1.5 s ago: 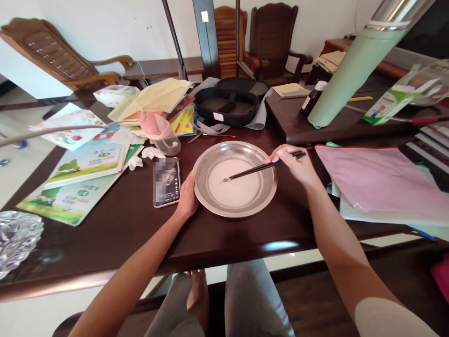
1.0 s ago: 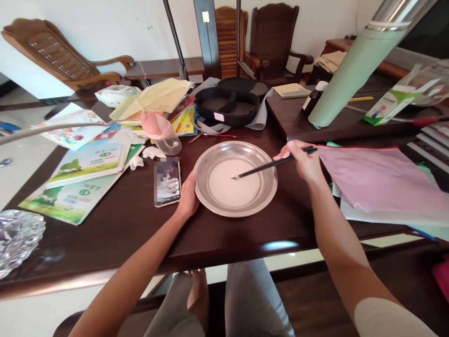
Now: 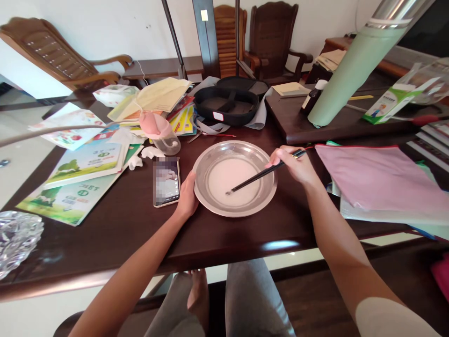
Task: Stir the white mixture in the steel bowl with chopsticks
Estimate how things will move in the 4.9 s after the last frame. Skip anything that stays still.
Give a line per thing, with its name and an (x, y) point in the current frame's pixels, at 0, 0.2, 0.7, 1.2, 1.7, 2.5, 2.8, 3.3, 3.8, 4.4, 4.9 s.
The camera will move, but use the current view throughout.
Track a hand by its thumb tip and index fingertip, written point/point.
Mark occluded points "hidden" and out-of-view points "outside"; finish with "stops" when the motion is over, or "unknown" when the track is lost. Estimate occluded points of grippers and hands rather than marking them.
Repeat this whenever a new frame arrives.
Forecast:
pair of black chopsticks: (267, 171) (274, 162) (274, 170) (263, 171) (264, 167) (263, 168) (270, 170) (262, 170) (265, 167) (279, 165) (272, 170)
right hand: (278, 149)/(276, 164) (284, 144)/(281, 159) (282, 147)/(280, 164) (277, 151)/(274, 164) (277, 149)/(275, 162) (276, 150)/(274, 163) (280, 147)/(277, 163) (276, 151)/(273, 164) (277, 149)/(274, 162) (287, 142)/(283, 160) (281, 148)/(277, 164)

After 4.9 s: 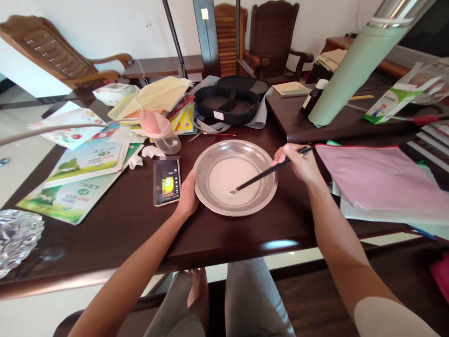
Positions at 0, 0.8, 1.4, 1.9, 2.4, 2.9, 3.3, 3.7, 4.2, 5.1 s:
pair of black chopsticks: (272, 169) (279, 165) (264, 171) (262, 170) (262, 168) (262, 170) (262, 171) (272, 170) (268, 171) (280, 164)
right hand: (282, 147)/(278, 163) (287, 142)/(284, 159) (277, 151)/(274, 165) (276, 151)/(273, 164) (275, 152)/(272, 164) (274, 153)/(272, 164) (275, 152)/(273, 165) (281, 147)/(279, 164) (279, 149)/(276, 165) (291, 139)/(286, 159)

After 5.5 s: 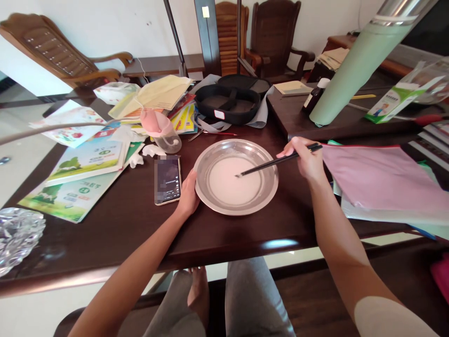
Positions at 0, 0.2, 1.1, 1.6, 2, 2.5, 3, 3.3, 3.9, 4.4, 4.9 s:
pair of black chopsticks: (279, 161) (266, 169) (272, 169) (269, 169) (275, 167) (269, 170) (265, 170) (279, 164) (269, 168) (264, 166) (267, 163)
right hand: (290, 139)/(285, 157) (279, 149)/(275, 164) (282, 146)/(279, 163) (280, 148)/(277, 163) (285, 143)/(281, 161) (280, 147)/(277, 163) (278, 149)/(275, 163) (289, 140)/(285, 158) (281, 147)/(278, 162) stops

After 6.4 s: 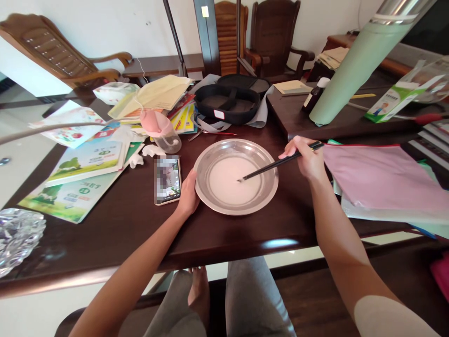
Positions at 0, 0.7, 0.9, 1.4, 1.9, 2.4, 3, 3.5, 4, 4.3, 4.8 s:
pair of black chopsticks: (281, 162) (262, 169) (277, 161) (281, 161) (280, 164) (277, 166) (264, 169) (262, 166) (267, 162) (266, 167) (261, 169)
right hand: (292, 139)/(287, 157) (276, 150)/(273, 163) (289, 139)/(285, 157) (291, 138)/(286, 157) (290, 140)/(285, 158) (286, 142)/(283, 160) (276, 150)/(274, 163) (276, 150)/(273, 162) (278, 147)/(275, 159) (278, 149)/(275, 162) (275, 151)/(272, 164)

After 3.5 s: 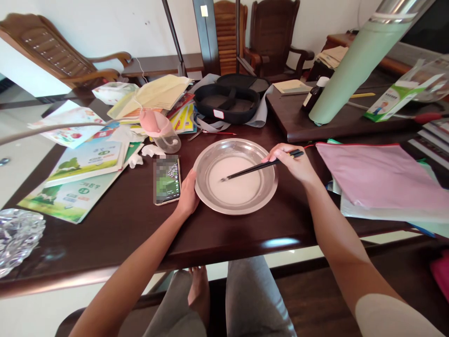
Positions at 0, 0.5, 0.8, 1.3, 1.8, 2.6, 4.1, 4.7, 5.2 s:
pair of black chopsticks: (262, 166) (266, 162) (266, 167) (260, 169) (261, 166) (273, 167) (260, 168) (273, 160) (276, 162)
right hand: (275, 150)/(272, 161) (278, 147)/(274, 159) (277, 149)/(274, 162) (274, 151)/(271, 163) (275, 149)/(272, 161) (283, 144)/(280, 161) (274, 152)/(271, 163) (283, 143)/(280, 158) (286, 142)/(282, 159)

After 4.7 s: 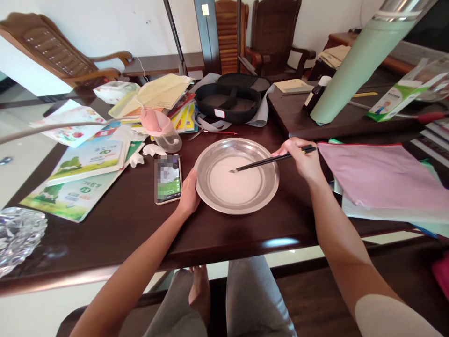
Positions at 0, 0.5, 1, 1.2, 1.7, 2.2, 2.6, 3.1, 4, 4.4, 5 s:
pair of black chopsticks: (274, 160) (277, 162) (280, 163) (264, 167) (265, 164) (266, 163) (262, 168) (262, 168) (268, 169) (279, 165) (264, 166)
right hand: (284, 142)/(280, 157) (287, 141)/(283, 158) (289, 140)/(285, 158) (277, 149)/(274, 162) (277, 147)/(275, 160) (279, 148)/(276, 160) (275, 152)/(272, 164) (275, 151)/(273, 163) (281, 147)/(278, 163) (290, 141)/(285, 160) (278, 148)/(276, 161)

